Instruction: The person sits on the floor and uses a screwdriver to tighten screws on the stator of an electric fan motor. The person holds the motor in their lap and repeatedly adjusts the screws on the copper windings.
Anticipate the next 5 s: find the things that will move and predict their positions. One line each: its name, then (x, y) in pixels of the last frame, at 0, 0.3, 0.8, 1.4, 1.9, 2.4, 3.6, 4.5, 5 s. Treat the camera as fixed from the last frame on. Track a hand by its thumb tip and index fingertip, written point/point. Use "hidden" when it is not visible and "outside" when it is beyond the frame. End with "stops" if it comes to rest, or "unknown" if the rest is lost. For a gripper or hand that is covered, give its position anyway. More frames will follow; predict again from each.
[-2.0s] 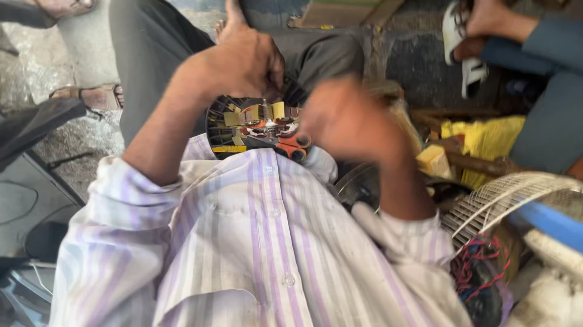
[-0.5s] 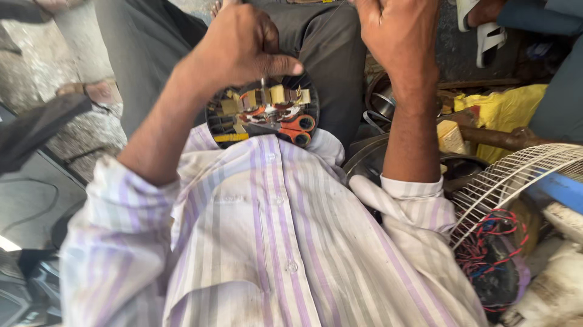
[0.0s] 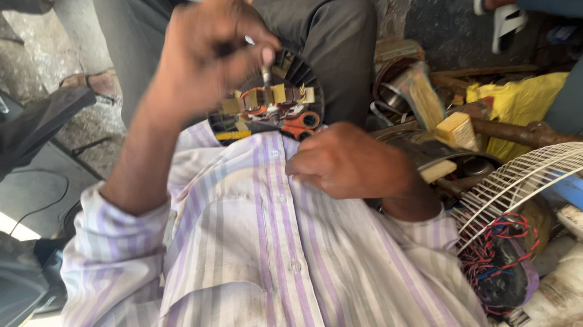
fan motor stator with copper windings: (267, 100) (270, 93) (267, 95) (281, 89) (269, 89) (264, 101) (268, 90) (272, 88) (264, 89)
left hand: (281, 82)/(281, 74) (281, 112)/(271, 109) (273, 72)/(273, 65) (288, 85)/(276, 75) (271, 113)/(268, 100) (279, 70)/(273, 69) (288, 10)/(297, 3) (279, 103)/(274, 95) (276, 115)/(259, 115)
right hand: (293, 156)/(299, 152) (281, 66)/(285, 56) (303, 144)/(306, 136) (316, 47)/(316, 36) (293, 42)/(297, 36) (299, 146)/(303, 144) (324, 72)/(328, 70) (290, 34)/(299, 29) (288, 100)/(296, 93)

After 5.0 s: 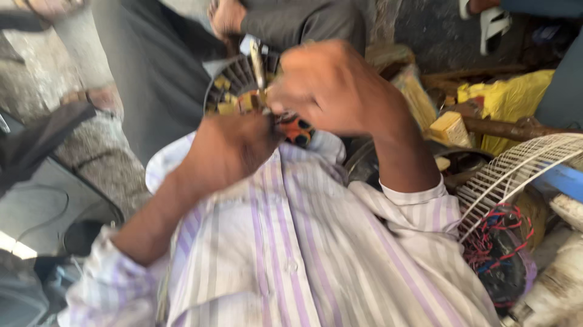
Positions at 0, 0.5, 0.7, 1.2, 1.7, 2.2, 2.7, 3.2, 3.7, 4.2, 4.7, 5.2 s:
fan motor stator with copper windings: (256, 101) (260, 106) (261, 102) (266, 105) (259, 105) (256, 108) (272, 108) (270, 97) (263, 98) (265, 104) (265, 117) (272, 105)
left hand: (269, 125)/(253, 125) (271, 78)/(266, 70) (272, 123)/(265, 132) (271, 110)/(269, 106) (267, 69)/(249, 79) (286, 60)/(267, 56) (286, 78)/(271, 79) (285, 115)/(270, 114) (282, 112)/(278, 108) (283, 61)/(274, 60) (288, 47)/(276, 47) (275, 74)/(257, 77)
right hand: (280, 110)/(287, 104) (296, 151)/(302, 148) (280, 89)/(283, 81) (296, 136)/(306, 133) (300, 133)/(307, 128) (306, 76)/(318, 68) (285, 62)/(290, 53) (282, 84)/(284, 75) (292, 116)/(297, 108) (304, 151)/(308, 147) (314, 97)/(315, 93) (304, 53)/(310, 48)

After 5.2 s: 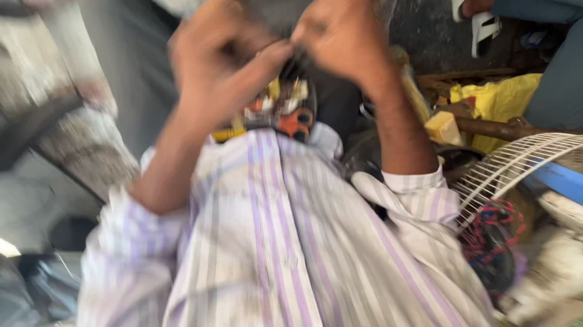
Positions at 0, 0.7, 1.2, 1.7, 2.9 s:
fan motor stator with copper windings: (268, 98) (262, 109) (273, 91) (265, 96) (275, 110)
left hand: (271, 68)/(254, 71) (280, 97)/(270, 76) (272, 71)/(261, 71) (282, 120)/(265, 120) (271, 123)/(269, 114)
right hand: (299, 49)/(305, 45) (306, 64)/(309, 58) (293, 44)/(298, 35) (285, 79)/(285, 73) (293, 135)/(287, 127)

